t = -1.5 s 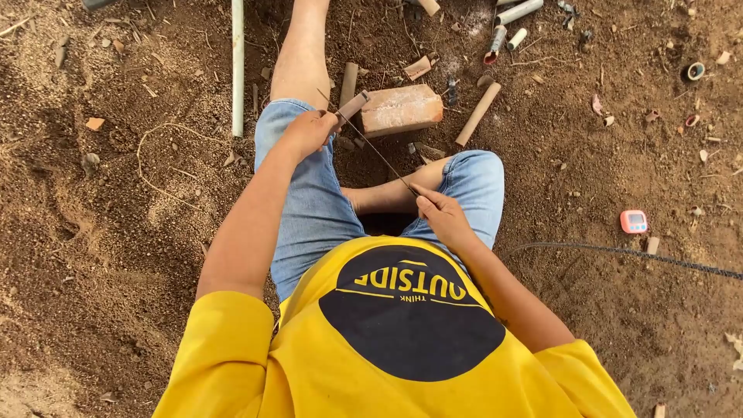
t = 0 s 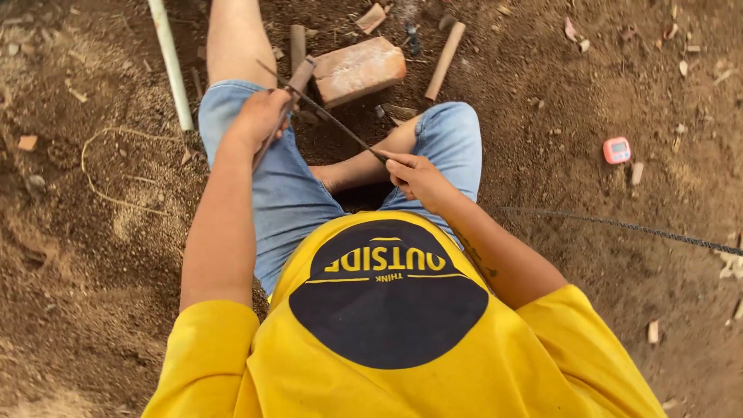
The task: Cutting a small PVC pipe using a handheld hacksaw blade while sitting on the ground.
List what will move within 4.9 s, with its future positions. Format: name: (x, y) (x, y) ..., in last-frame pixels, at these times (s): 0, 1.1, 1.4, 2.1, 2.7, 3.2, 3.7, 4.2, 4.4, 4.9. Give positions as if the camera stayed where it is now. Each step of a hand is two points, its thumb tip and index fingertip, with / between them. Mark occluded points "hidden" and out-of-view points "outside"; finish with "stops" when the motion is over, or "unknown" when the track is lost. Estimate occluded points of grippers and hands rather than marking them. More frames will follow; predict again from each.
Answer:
short pinkish-brown PVC pipe: (282, 113) (311, 107) (322, 115) (290, 125) stops
left hand: (290, 95)/(291, 111) (313, 102)/(318, 116) (328, 118)/(320, 121) (305, 99)/(301, 108) (303, 104)/(303, 112) (302, 106)/(303, 110) (301, 106)/(305, 111) (301, 105)/(302, 109) (303, 106)/(305, 109) (305, 103)/(304, 115)
right hand: (388, 162)/(379, 151) (400, 180)/(380, 149) (393, 172)/(374, 141) (397, 179)/(379, 147) (395, 173)/(374, 140) (403, 177)/(380, 145) (398, 173)/(375, 141) (391, 167)/(369, 135) (394, 171)/(373, 139) (385, 162)/(365, 129)

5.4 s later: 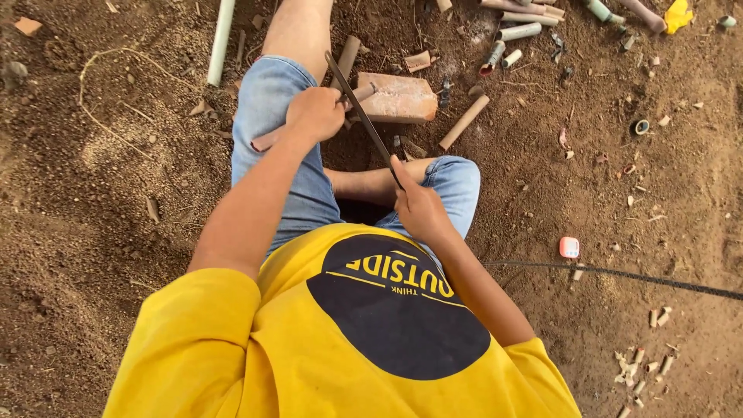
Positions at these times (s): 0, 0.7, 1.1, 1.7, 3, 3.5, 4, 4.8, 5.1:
short pinkish-brown PVC pipe: (316, 115) (313, 115) (317, 115) (316, 116) (299, 113) (293, 109) (292, 107) (297, 110) (300, 110)
dark hacksaw blade: (365, 120) (358, 114) (362, 112) (362, 118) (340, 104) (335, 100) (337, 101) (334, 98) (339, 104)
left hand: (336, 103)/(334, 110) (335, 104)/(332, 109) (337, 103)/(333, 108) (337, 103)/(333, 113) (322, 103)/(313, 115) (318, 101)/(306, 112) (316, 97)/(310, 110) stops
right hand: (405, 192)/(396, 155) (398, 186)/(389, 151) (401, 188)/(391, 152) (401, 193)/(391, 159) (373, 181)/(366, 142) (368, 169)/(357, 133) (371, 176)/(365, 136) (374, 176)/(365, 139) (378, 179)/(370, 141)

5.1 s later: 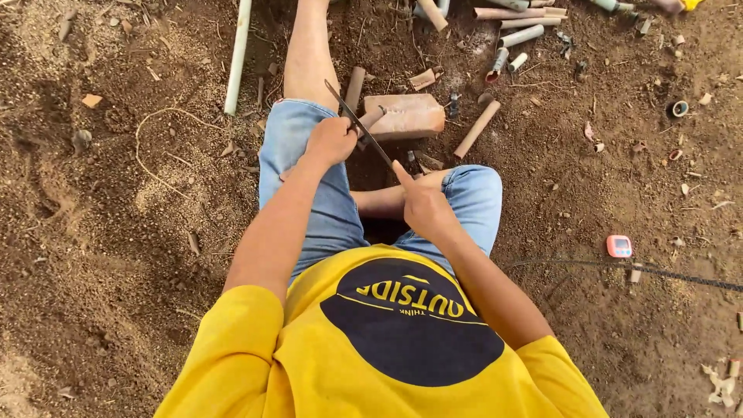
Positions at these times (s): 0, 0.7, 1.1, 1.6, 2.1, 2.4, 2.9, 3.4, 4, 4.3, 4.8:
short pinkish-brown PVC pipe: (334, 143) (334, 144) (336, 147) (338, 147) (337, 146) (337, 146) (337, 148) (334, 147) (320, 137) stops
dark hacksaw blade: (365, 131) (375, 143) (375, 142) (372, 138) (363, 124) (367, 130) (364, 129) (359, 122) (353, 122) (347, 115) (357, 133)
right hand: (410, 194)/(397, 160) (418, 206)/(406, 174) (417, 206)/(405, 176) (409, 198)/(397, 168) (403, 184)/(393, 155) (408, 191)/(397, 161) (403, 187)/(391, 156) (407, 173)/(417, 145) (400, 181)/(372, 160) (382, 173)/(373, 141) (397, 192)/(386, 158)

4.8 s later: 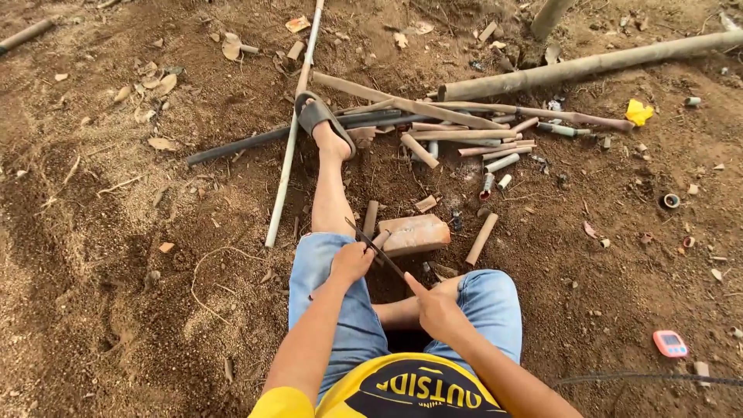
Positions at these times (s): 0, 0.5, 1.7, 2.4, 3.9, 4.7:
short pinkish-brown PVC pipe: (352, 264) (357, 270) (366, 267) (368, 272) stops
left hand: (369, 252)/(366, 261) (374, 259)/(369, 267) (380, 256)/(374, 266) (385, 261)/(378, 273) (390, 266)/(383, 275) (388, 267)/(383, 273)
right hand: (423, 302)/(407, 272) (428, 310)/(412, 282) (434, 307)/(418, 279) (428, 300)/(415, 275) (438, 312)/(422, 284) (434, 307)/(419, 281)

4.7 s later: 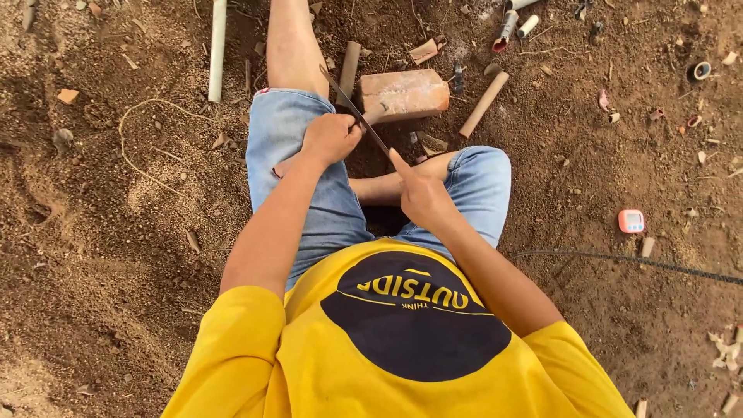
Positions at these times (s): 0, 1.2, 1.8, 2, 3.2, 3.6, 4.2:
right hand: (406, 184)/(392, 152) (407, 182)/(394, 151) (403, 171)/(387, 144) (405, 180)/(394, 151) (406, 179)/(395, 146) (408, 179)/(397, 145) (401, 171)/(385, 138)

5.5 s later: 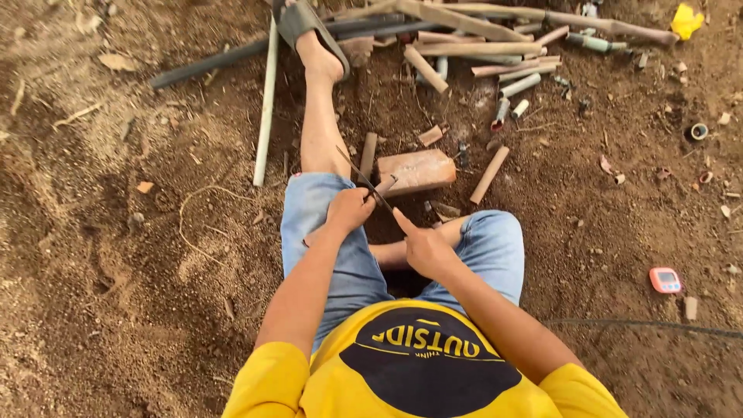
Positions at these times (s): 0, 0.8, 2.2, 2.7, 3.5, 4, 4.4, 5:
short pinkish-brown PVC pipe: (351, 210) (340, 204) (347, 169) (331, 159) (327, 193) (328, 207) (329, 193) (332, 194)
dark hacksaw blade: (370, 187) (359, 179) (395, 175) (372, 159) (358, 172) (356, 174) stops
left hand: (370, 199)/(362, 208) (360, 191)/(353, 202) (355, 169)/(339, 176) (336, 155)/(323, 162) (346, 180)/(346, 180) (354, 190)/(352, 192) (347, 186)/(346, 189) (353, 182)/(351, 189)
right hand: (407, 238)/(396, 210) (396, 231)/(387, 200) (419, 246)/(407, 204) (400, 239)/(391, 199) (399, 232)/(378, 204) (390, 226)/(383, 197) (397, 229)/(384, 198) (401, 230)/(384, 203)

